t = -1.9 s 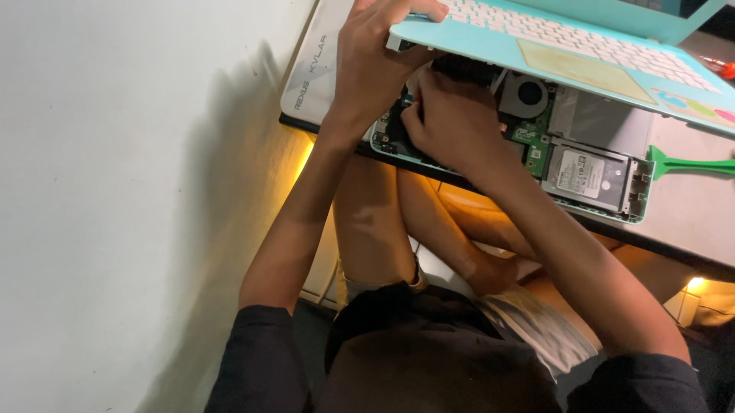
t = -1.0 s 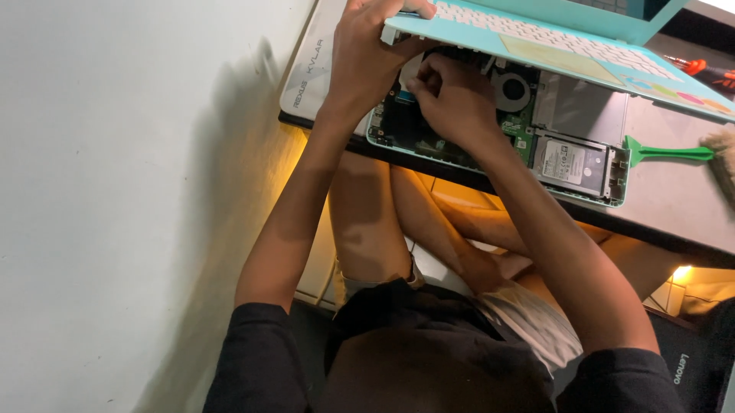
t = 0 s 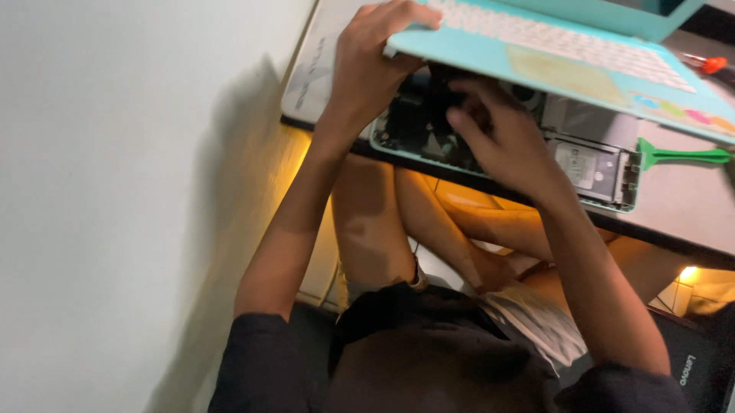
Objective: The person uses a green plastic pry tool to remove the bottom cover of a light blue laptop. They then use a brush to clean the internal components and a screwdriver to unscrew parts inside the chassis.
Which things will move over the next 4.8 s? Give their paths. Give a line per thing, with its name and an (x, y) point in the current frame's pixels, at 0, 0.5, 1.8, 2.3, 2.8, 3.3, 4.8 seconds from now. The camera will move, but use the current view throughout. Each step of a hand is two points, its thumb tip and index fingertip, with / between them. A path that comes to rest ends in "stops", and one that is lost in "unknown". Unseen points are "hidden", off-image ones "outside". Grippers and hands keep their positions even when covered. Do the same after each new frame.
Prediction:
light blue keyboard cover panel: (563, 57) (539, 77) (694, 189) outside outside outside hidden
light blue laptop: (528, 124) (528, 124) (528, 124) (528, 124) (528, 124) (528, 124) (528, 92)
blue-handled paintbrush: outside outside outside outside (725, 140) (726, 142) outside
left hand: (439, 52)/(435, 28) (432, 59)/(441, 52) outside outside outside outside outside
right hand: (454, 114)/(451, 86) (656, 180)/(727, 93) outside unknown

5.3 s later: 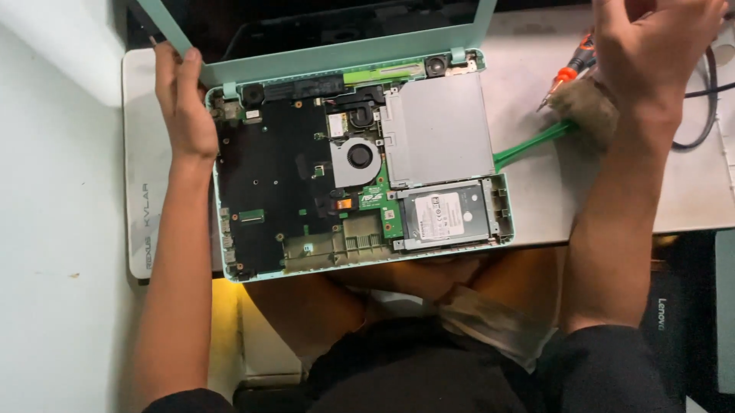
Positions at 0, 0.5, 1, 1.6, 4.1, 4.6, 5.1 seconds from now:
orange and black screwdriver: (574, 67) (574, 67) (574, 67) (574, 67) (516, 61) (558, 57) (498, 45)
left hand: (192, 54)/(202, 50) (117, 1)/(146, 27) (144, 4)/(162, 20) (164, 14)/outside unknown

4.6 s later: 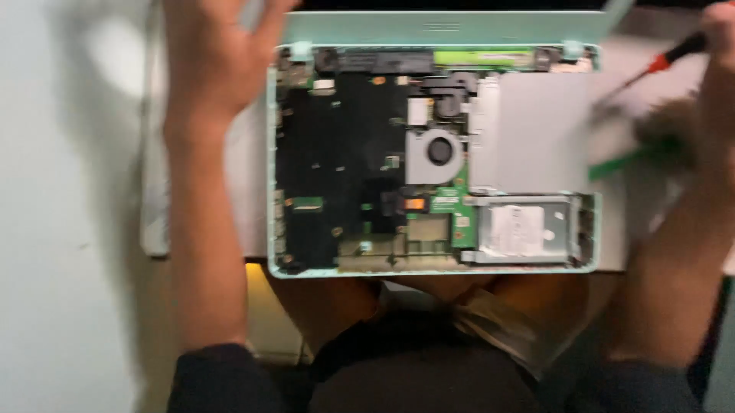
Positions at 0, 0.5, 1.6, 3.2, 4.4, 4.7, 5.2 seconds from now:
orange and black screwdriver: (675, 53) (620, 33) stops
blue-handled paintbrush: (678, 120) (675, 107) outside (320, 73) (484, 82) (541, 78) (547, 128)
right hand: (657, 128)/(708, 5) (712, 60)/outside outside (394, 31)/(466, 85) (544, 81)/(588, 3) (608, 72)/(658, 16) (569, 123)/(627, 64)

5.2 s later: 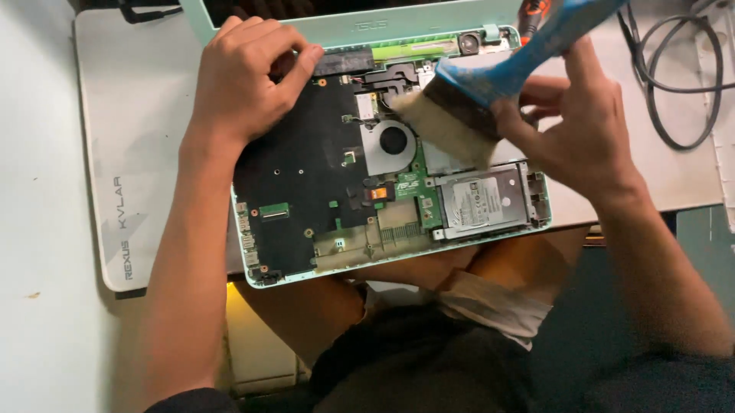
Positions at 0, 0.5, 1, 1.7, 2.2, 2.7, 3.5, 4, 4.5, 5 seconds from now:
orange and black screwdriver: (532, 14) (532, 14) (532, 14) (528, 34) outside outside outside (455, 20) outside (480, 1)
blue-handled paintbrush: (473, 98) (634, 62) (597, 56) stops
left hand: (314, 47)/(295, 67) (304, 39)/(297, 53) (329, 46)/(295, 70) (320, 55)/(297, 73) (347, 72)/(327, 84) (383, 60)/(362, 65) (384, 95)/(373, 76) (387, 104)/(387, 69) (389, 104)/(387, 55) (387, 105)/(379, 70)
right hand: (504, 101)/(540, 42) (678, 51)/(665, 54) (633, 85)/(650, 48) (523, 19)/outside (545, 3)/outside (531, 2)/outside outside (455, 40)/outside outside (480, 19)/outside

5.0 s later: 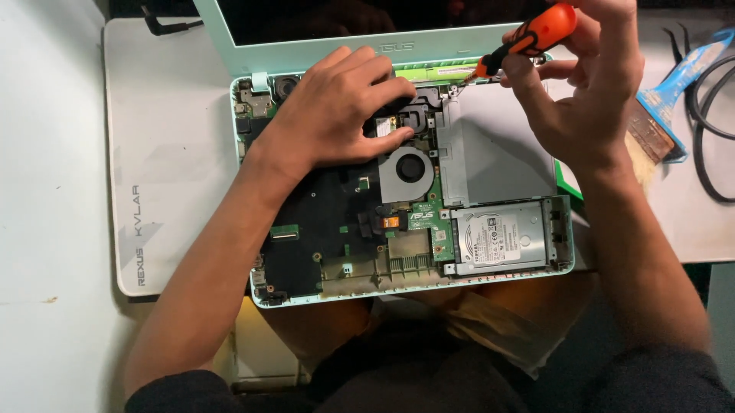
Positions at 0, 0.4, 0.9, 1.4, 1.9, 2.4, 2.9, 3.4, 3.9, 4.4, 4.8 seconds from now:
orange and black screwdriver: (517, 48) (518, 49) (517, 61) (472, 103) (490, 100) (483, 98) (483, 102) (476, 105) (457, 129) (448, 132) (462, 131)
left hand: (410, 129)/(404, 95) (410, 130)/(402, 95) (409, 130)/(405, 101) (408, 132)/(405, 99) (410, 130)/(405, 100) (411, 129)/(405, 99) (410, 129)/(405, 99) (411, 131)/(404, 100) (412, 131)/(402, 104) (421, 140)/(412, 126) (419, 142)/(416, 135)
right hand: (516, 53)/(561, 8) (513, 54)/(560, 8) (512, 61)/(561, 18) (464, 114)/(491, 56) (480, 106)/(514, 51) (473, 105)/(501, 52) (474, 106)/(504, 54) (468, 115)/(493, 62) (424, 138)/(502, 141) (442, 150)/(444, 140) (424, 131)/(430, 106)

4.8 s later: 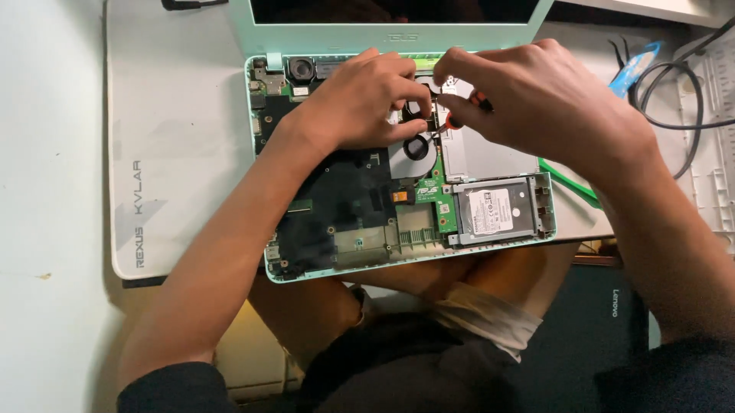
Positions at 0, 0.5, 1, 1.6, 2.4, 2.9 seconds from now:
orange and black screwdriver: (471, 108) (450, 105) (465, 113) (464, 106) (458, 102) (469, 105)
right hand: (440, 106)/(445, 84) (421, 112)/(452, 105) (445, 117)/(451, 102) (436, 118)/(447, 85) (465, 119)/(472, 87) (441, 96)/(490, 92)

